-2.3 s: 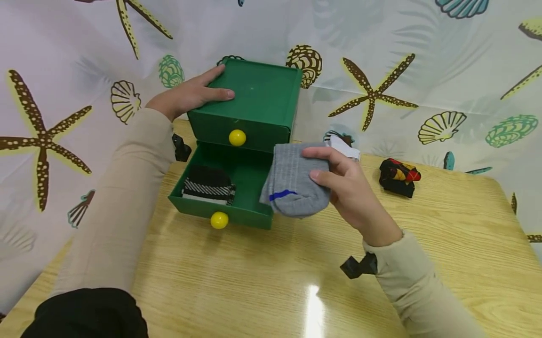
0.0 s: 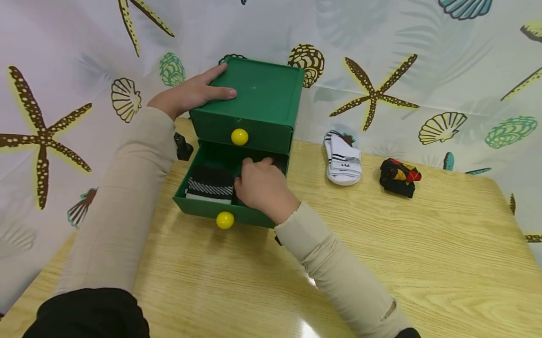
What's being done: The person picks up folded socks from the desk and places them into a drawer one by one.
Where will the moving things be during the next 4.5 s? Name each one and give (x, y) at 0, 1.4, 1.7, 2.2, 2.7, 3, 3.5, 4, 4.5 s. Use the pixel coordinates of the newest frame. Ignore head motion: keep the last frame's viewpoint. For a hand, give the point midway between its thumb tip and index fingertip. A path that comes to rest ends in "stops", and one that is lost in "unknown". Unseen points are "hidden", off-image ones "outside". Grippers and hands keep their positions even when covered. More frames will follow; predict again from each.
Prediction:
gray folded socks with blue stripe: hidden (259, 183) (263, 174) (267, 165) hidden hidden hidden hidden hidden
green drawer with yellow knob: (226, 211) (225, 210) (230, 199) (237, 182) (242, 172) (243, 163) (245, 157) stops
right hand: (232, 175) (211, 212) (217, 200) (223, 183) (227, 172) (229, 165) (230, 159) (230, 159) (238, 181)

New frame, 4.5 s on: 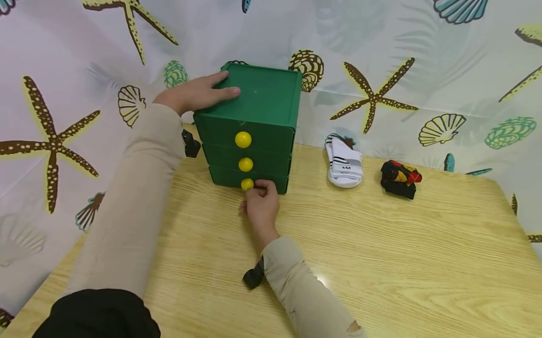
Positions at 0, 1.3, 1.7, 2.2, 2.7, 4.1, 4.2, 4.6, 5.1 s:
green drawer with yellow knob: (248, 180) (247, 188) (241, 210) (233, 231) stops
white socks with black stripes: (344, 161) (344, 161) (344, 161) (344, 161) (344, 161) (335, 176) (335, 176) (321, 194) (266, 206)
right hand: (240, 184) (233, 188) (228, 207) (222, 231) (268, 238) (325, 162) (321, 164) (303, 178) (255, 190)

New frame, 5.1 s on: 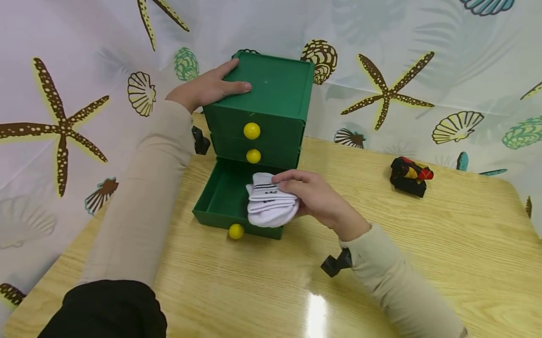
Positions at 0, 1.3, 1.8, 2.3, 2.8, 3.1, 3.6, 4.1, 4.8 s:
white socks with black stripes: (272, 200) (229, 189) (233, 189) stops
black, red and yellow argyle socks: (410, 177) (410, 177) (410, 177) (410, 177) (406, 181) (400, 190) (381, 191) (341, 192) (269, 195)
right hand: (262, 183) (226, 191) (309, 164) (380, 150) (384, 167) (374, 174) (355, 181) (319, 180) (259, 183)

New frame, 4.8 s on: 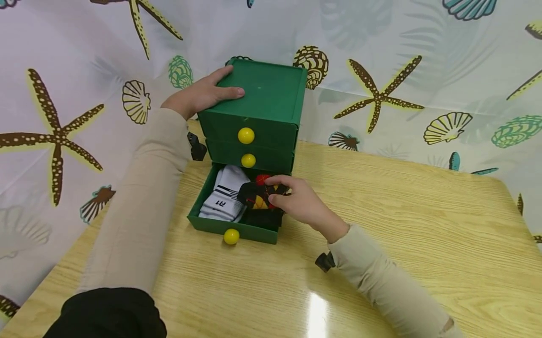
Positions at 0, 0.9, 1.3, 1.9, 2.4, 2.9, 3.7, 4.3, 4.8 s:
green drawer with yellow knob: (233, 229) (233, 229) (233, 229) (233, 229) (231, 226) (242, 215) (246, 191) (248, 186) (252, 176)
white socks with black stripes: (227, 193) (227, 193) (227, 193) (227, 193) (227, 193) (230, 186) (230, 174) (231, 171) hidden
black, red and yellow argyle socks: (263, 199) (249, 205) (248, 206) (258, 206) (258, 206) (265, 194) (268, 179) (269, 176) hidden
right hand: (254, 187) (244, 197) (240, 206) (229, 235) (225, 233) (230, 215) (232, 192) (235, 187) (239, 180)

